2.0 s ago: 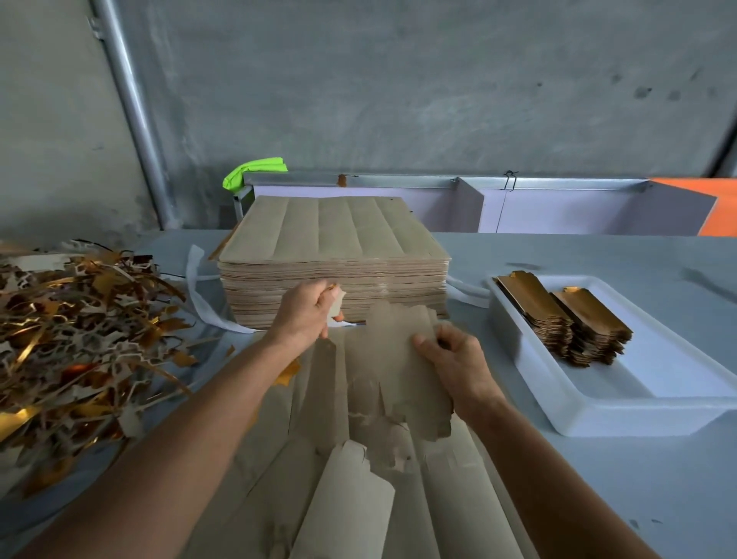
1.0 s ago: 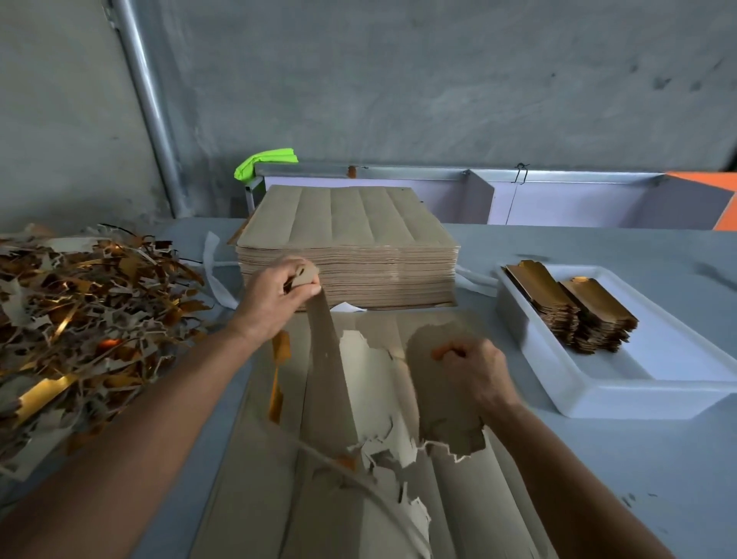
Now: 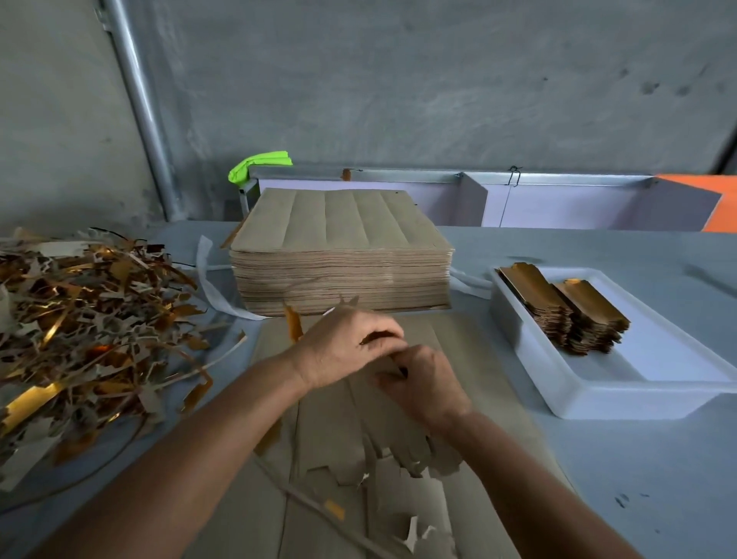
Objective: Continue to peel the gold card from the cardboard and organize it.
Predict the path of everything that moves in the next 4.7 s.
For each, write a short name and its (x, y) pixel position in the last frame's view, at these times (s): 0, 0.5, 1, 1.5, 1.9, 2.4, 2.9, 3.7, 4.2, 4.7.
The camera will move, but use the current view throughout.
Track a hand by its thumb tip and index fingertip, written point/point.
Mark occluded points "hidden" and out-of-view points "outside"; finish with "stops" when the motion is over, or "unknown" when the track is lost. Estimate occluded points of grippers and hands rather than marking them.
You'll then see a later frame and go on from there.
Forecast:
bunch of gold cards: (403, 417) (415, 409) (419, 368) (461, 351) (506, 366) (410, 415) (426, 436) (490, 373) (439, 409) (405, 413)
torn die-cut gold cardboard sheet: (340, 455) (352, 470) (363, 492) (358, 504) (344, 472) (346, 458) (335, 489) (301, 426) (297, 419) (296, 430)
left hand: (407, 348)/(406, 339) (372, 374)/(385, 352) (412, 456)/(382, 376) (382, 484)/(378, 469) (331, 406)/(331, 402) (333, 379)/(350, 389) (432, 429)/(410, 361) (308, 474)/(306, 494) (282, 429)/(282, 393) (386, 408)/(367, 376)
right hand: (381, 364)/(386, 366) (394, 376)/(402, 388) (426, 343)/(427, 345) (477, 326)/(478, 329) (519, 345)/(539, 312) (402, 357)/(410, 398) (402, 374)/(402, 386) (517, 353)/(511, 353) (456, 383)/(451, 393) (405, 384)/(418, 358)

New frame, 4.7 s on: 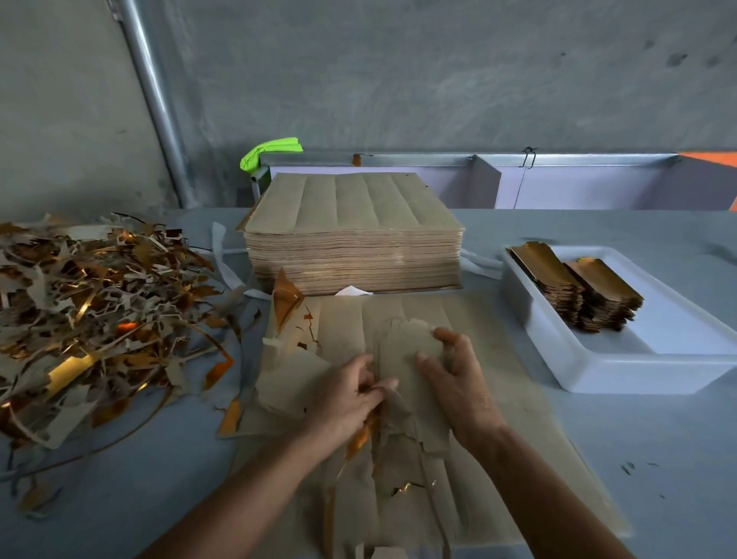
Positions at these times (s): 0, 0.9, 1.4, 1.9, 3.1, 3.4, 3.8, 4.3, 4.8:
bunch of gold cards: (415, 383) (434, 359) (436, 358) (494, 356) (496, 428) (495, 383) (438, 381) (513, 386) (499, 403)
torn die-cut gold cardboard sheet: (311, 398) (347, 384) (351, 372) (341, 398) (352, 345) (373, 363) (381, 414) (349, 407) (343, 431)
left hand: (396, 377)/(378, 349) (421, 439)/(428, 441) (401, 450)/(409, 460) (276, 363)/(285, 355) (350, 347)/(351, 334) (357, 345)/(359, 335) (391, 370)/(398, 359) (340, 380)/(347, 379) (388, 352)/(366, 371)
right hand: (414, 355)/(427, 331) (414, 357)/(408, 331) (426, 358)/(415, 344) (486, 347)/(481, 332) (482, 414)/(467, 395) (493, 368)/(476, 350) (440, 372)/(428, 342) (510, 381)/(494, 353) (488, 395)/(476, 364)

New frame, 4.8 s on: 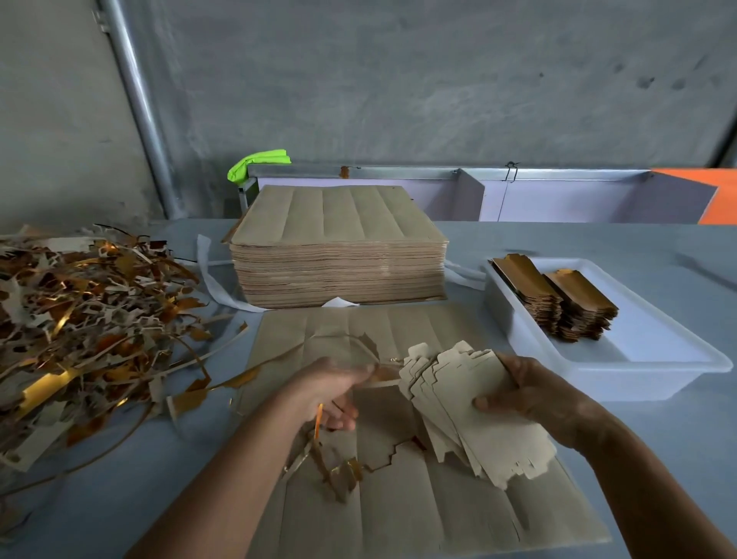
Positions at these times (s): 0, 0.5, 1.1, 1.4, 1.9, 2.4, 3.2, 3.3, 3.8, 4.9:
bunch of gold cards: (481, 413) (463, 424) (508, 380) (496, 389) (450, 390) (438, 404) (452, 394) (466, 366) (470, 335) (414, 286)
torn die-cut gold cardboard sheet: (328, 444) (359, 456) (319, 448) (294, 430) (304, 392) (313, 428) (313, 439) (310, 436) (361, 446) (374, 449)
left hand: (373, 363)/(352, 382) (395, 391)/(395, 398) (336, 380)/(325, 378) (413, 379)/(372, 355) (392, 377)/(394, 360) (365, 329)/(381, 338) (300, 312)/(317, 314) (274, 314)/(290, 319) (416, 411)/(388, 319) (450, 362)/(453, 330)
right hand: (470, 404)/(459, 374) (448, 414)/(435, 385) (501, 376)/(492, 346) (490, 381)/(490, 358) (452, 383)/(436, 352) (427, 403)/(417, 378) (442, 391)/(440, 361) (467, 363)/(460, 339) (466, 320)/(466, 318) (418, 274)/(412, 280)

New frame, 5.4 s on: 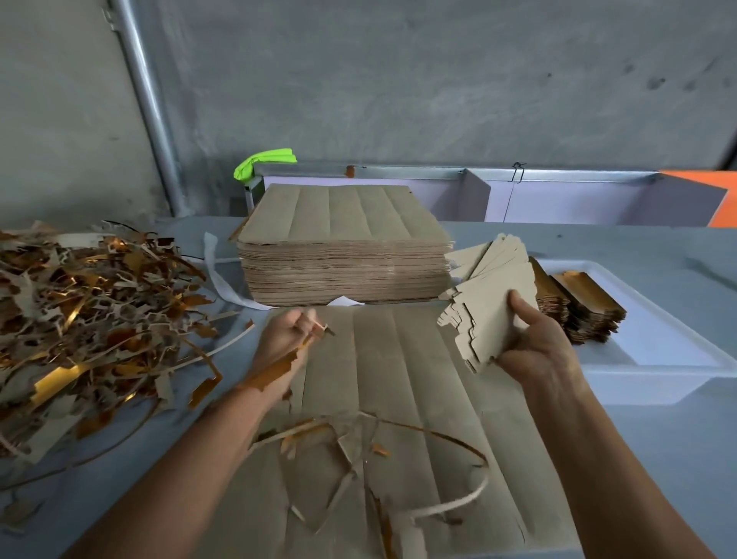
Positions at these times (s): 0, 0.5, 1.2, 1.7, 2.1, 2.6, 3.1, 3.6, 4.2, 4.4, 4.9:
bunch of gold cards: (489, 300) (482, 338) (423, 367) (425, 374) (436, 361) (419, 355) (381, 348) (380, 372) (373, 351) (383, 376) (385, 380)
torn die-cut gold cardboard sheet: (351, 455) (337, 497) (300, 359) (300, 351) (323, 361) (188, 297) (88, 300) hidden hidden hidden hidden
left hand: (311, 323)/(322, 330) (353, 478)/(369, 399) (312, 378)/(292, 361) (382, 446)/(389, 386) (323, 392)/(316, 311) (132, 249)/(131, 230) (277, 284)/(262, 287) (383, 392)/(378, 358) (359, 378)/(364, 359) (355, 372)/(364, 371) (345, 337)/(343, 339)
right hand: (495, 290)/(484, 289) (489, 327)/(478, 327) (427, 354)/(420, 353) (426, 357)/(421, 357) (439, 346)/(430, 345) (422, 341)/(411, 341) (383, 333)/(391, 317) (372, 373)/(385, 355) (405, 361)/(398, 358) (406, 344)/(386, 364) (411, 390)/(408, 369)

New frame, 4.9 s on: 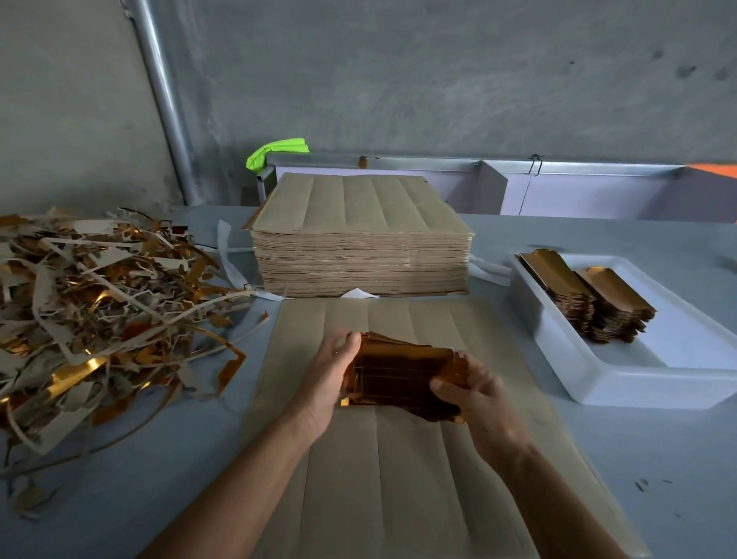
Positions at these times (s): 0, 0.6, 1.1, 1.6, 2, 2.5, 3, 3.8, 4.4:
bunch of gold cards: (403, 376) (407, 392) (409, 395) (410, 395) (409, 399) (407, 384) (432, 378) (466, 370) (574, 305)
left hand: (362, 330)/(359, 332) (388, 344)/(375, 373) (363, 347)/(375, 365) (371, 353)/(376, 351) (372, 357)/(379, 359) (379, 367)/(371, 356) (392, 369)/(395, 361) (450, 360)/(452, 365) (536, 299)/(549, 308)
right hand: (430, 386)/(427, 365) (432, 384)/(432, 383) (454, 349)/(437, 380) (450, 358)/(434, 380) (447, 355)/(436, 387) (441, 389)/(440, 369) (469, 363)/(474, 363) (486, 358)/(469, 369) (576, 338)/(574, 334)

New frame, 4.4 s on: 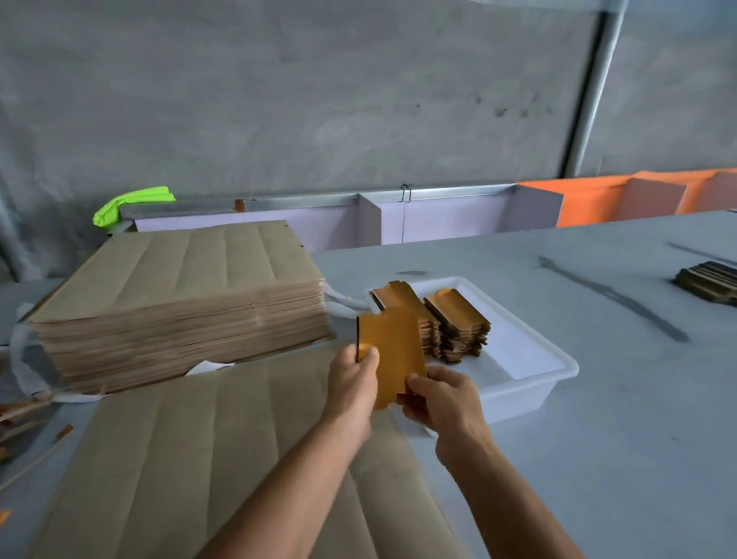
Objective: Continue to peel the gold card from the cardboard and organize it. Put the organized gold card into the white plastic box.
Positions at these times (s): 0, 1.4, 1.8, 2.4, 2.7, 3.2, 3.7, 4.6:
bunch of gold cards: (390, 352) (456, 301) (454, 302) (444, 299) (454, 314) stops
whole die-cut cardboard sheet: (230, 461) (230, 461) (230, 461) (230, 461) (230, 461) (230, 461) (230, 461) (273, 479)
left hand: (370, 345)/(381, 352) (472, 337)/(470, 324) (472, 343)/(469, 329) (427, 325)/(434, 310) (333, 388)/(337, 355) (255, 521)/(235, 459) outside outside/(220, 556)
right hand: (408, 379)/(404, 377) (483, 314)/(481, 302) (486, 323)/(476, 317) (463, 297)/(456, 299) (414, 309)/(405, 320) (348, 463)/(348, 441) (359, 488)/(396, 445) (406, 476)/(410, 458)

